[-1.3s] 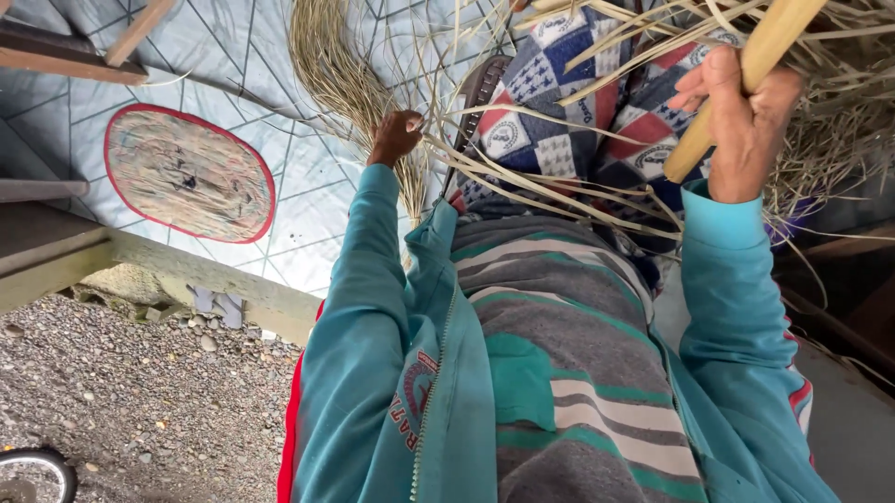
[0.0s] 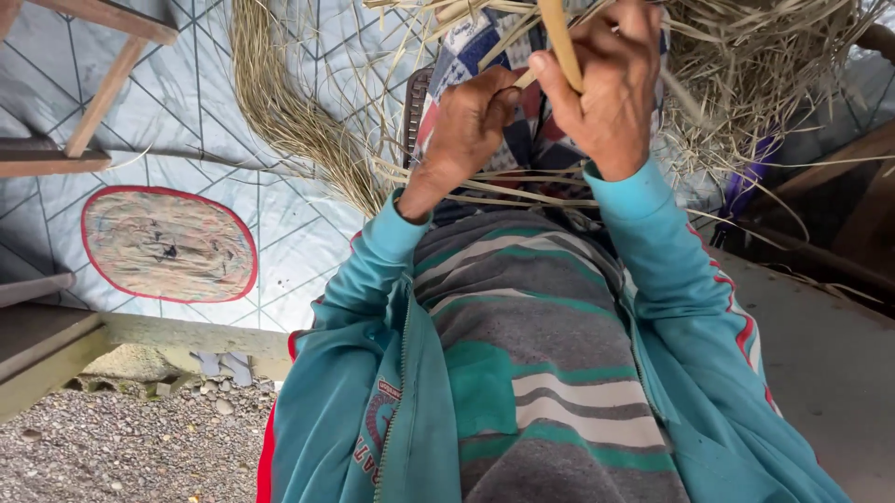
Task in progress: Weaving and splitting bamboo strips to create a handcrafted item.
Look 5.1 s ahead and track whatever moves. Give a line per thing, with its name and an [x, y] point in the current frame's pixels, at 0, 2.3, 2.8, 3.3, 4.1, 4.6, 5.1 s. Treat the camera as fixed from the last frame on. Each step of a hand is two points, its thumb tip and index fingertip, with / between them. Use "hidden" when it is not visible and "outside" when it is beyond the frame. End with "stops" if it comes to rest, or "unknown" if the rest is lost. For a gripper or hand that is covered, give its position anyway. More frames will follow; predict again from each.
flat wooden scraping stick: [562, 42] hidden [668, 41] [687, 38] [716, 33] [747, 54] [813, 51]
small bunch of long bamboo strips: [526, 80] [568, 61] [633, 73] [598, 97] [668, 56] [541, 147] [597, 65]
left hand: [510, 94]/[518, 105] [544, 118]/[554, 127] [607, 123]/[606, 133] [455, 147]/[475, 126] [648, 90]/[633, 112] [568, 151]/[563, 166] [608, 97]/[609, 99]

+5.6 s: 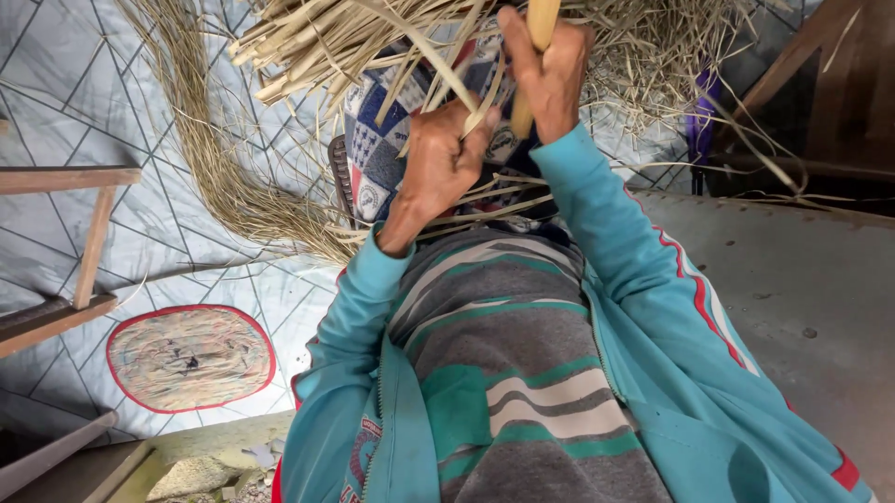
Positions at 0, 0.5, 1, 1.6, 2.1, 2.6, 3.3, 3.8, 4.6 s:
flat wooden scraping stick: [537, 42] [661, 18] [580, 40] [546, 48] hidden hidden [534, 34] [553, 37] [595, 43]
small bunch of long bamboo strips: [473, 105] [423, 143] [500, 119] [514, 75] [448, 154] [407, 117] [457, 120] [190, 135] [496, 46]
left hand: [490, 114]/[481, 146] [301, 179]/[317, 192] [529, 63]/[533, 100] [513, 93]/[511, 89] [423, 173]/[438, 188] [363, 148]/[380, 164] [449, 128]/[443, 163] [195, 145]/[224, 133] [518, 64]/[517, 96]
right hand: [503, 17]/[515, 63] outside/[662, 26] [534, 32]/[550, 73] [517, 16]/[554, 68] unknown

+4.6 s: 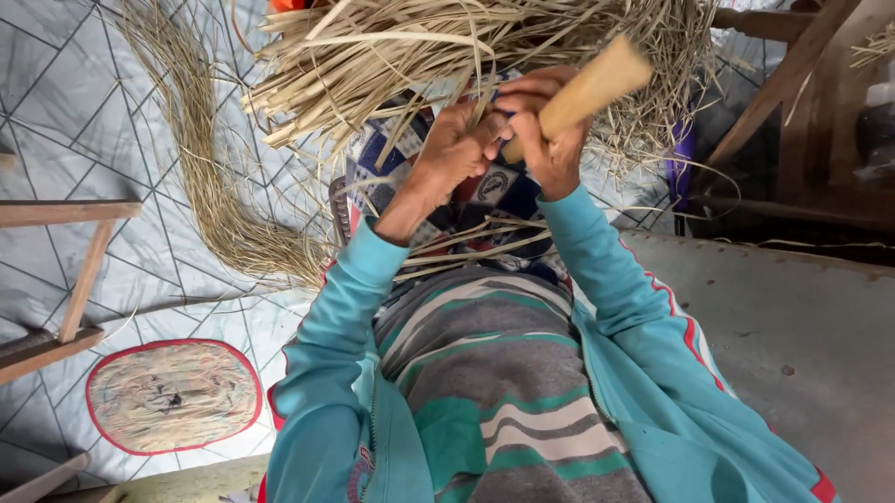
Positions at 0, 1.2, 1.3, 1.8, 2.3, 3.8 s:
flat wooden scraping stick: [573, 101] [664, 42] [537, 85] [513, 96] [581, 72] hidden
small bunch of long bamboo strips: [487, 101] [428, 172] [462, 156] [479, 157] [436, 211] [201, 180]
left hand: [507, 115]/[506, 143] [433, 209]/[438, 219] [458, 181]/[465, 185] [493, 166]/[482, 180] [393, 239]/[401, 249] [80, 244]/[87, 291]
right hand: [519, 108]/[502, 104] [633, 33]/[635, 45] [516, 105]/[524, 119] [480, 108]/[512, 145] [564, 56]/[574, 86] [842, 74]/[821, 87]

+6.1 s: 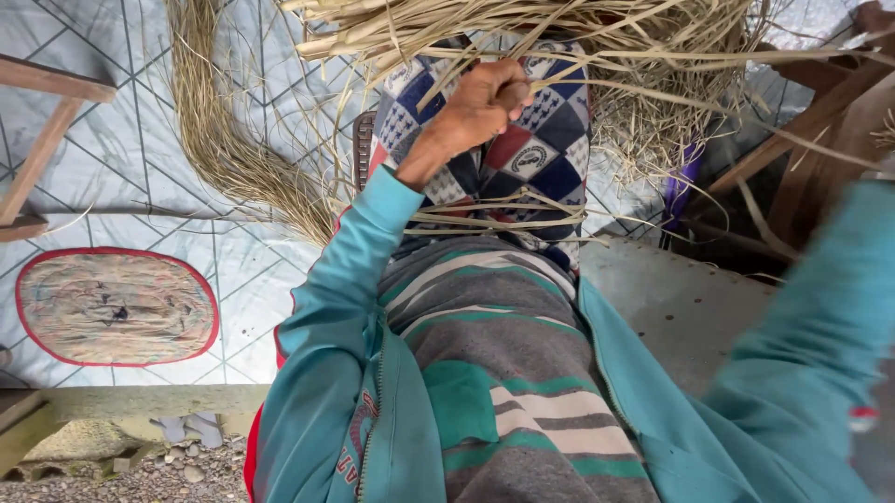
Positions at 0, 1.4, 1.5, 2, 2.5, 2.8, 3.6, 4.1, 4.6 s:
flat wooden scraping stick: hidden [692, 68] [696, 70] [756, 82] outside [773, 68] [667, 36] [683, 58] [718, 105]
small bunch of long bamboo strips: [657, 95] [594, 118] [578, 120] [488, 127] [544, 45] [630, 112] [598, 114] [580, 146] [431, 141]
left hand: [519, 94]/[521, 102] [567, 131]/[546, 157] [544, 139]/[520, 165] [314, 145]/[292, 170] [185, 55]/[162, 92] [563, 126]/[586, 116] [604, 117]/[591, 127] [551, 193]/[554, 214] [47, 255]/[42, 250]
right hand: [819, 81]/[833, 53] [705, 25]/[693, 50] [712, 35]/[703, 62] [736, 67]/[729, 87] outside/[885, 136] [697, 88]/[730, 51] [625, 47]/[625, 100] [680, 29]/[670, 63] [701, 99]/[705, 122]

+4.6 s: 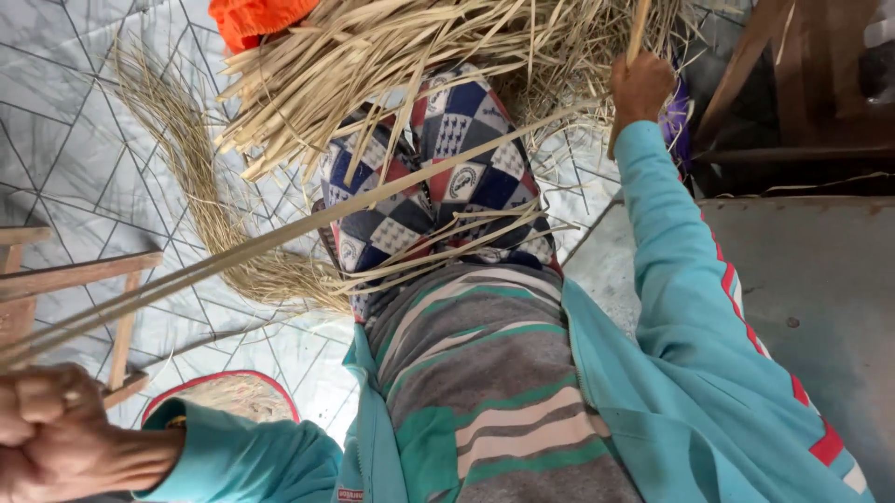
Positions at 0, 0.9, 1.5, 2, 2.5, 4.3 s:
flat wooden scraping stick: [633, 49] [490, 42] [610, 33] [624, 28] [501, 67] [632, 55]
small bunch of long bamboo strips: [336, 212] [457, 99] [408, 155] [302, 100] [414, 104] [298, 154]
left hand: outside/[22, 421] [473, 110]/[477, 140] [279, 227]/[267, 211] [315, 139]/[326, 154] [435, 112]/[444, 154] outside/[9, 325]
right hand: [614, 51]/[631, 68] [469, 54]/[496, 100] [598, 23]/[607, 36] [597, 12]/[607, 23] [439, 72]/[450, 107] [615, 50]/[616, 67]

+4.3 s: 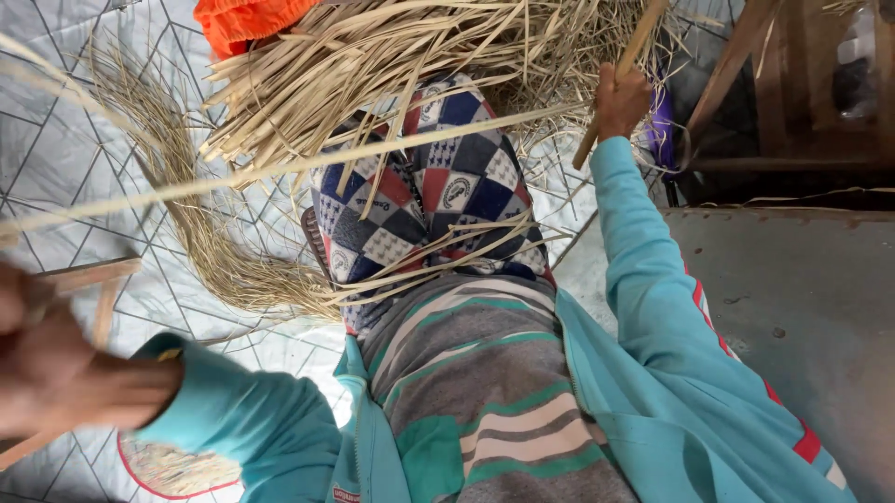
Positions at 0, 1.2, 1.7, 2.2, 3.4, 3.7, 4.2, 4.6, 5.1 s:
flat wooden scraping stick: [625, 67] [511, 8] [563, 18] [598, 25] hidden hidden [390, 156] [370, 118] [438, 79]
small bunch of long bamboo strips: [294, 166] [427, 111] [393, 170] [360, 199] [323, 209] [270, 150] [326, 180] [342, 191] [326, 190]
left hand: outside [425, 150]/[431, 144] [349, 212]/[358, 226] [249, 279]/[254, 294] [15, 390]/[20, 399] [95, 305]/[43, 322] [353, 210]/[362, 210] [366, 200]/[367, 207] [339, 230]/[339, 241]
right hand: [609, 62]/[609, 79] [475, 10]/[487, 36] outside/[548, 11] outside unknown

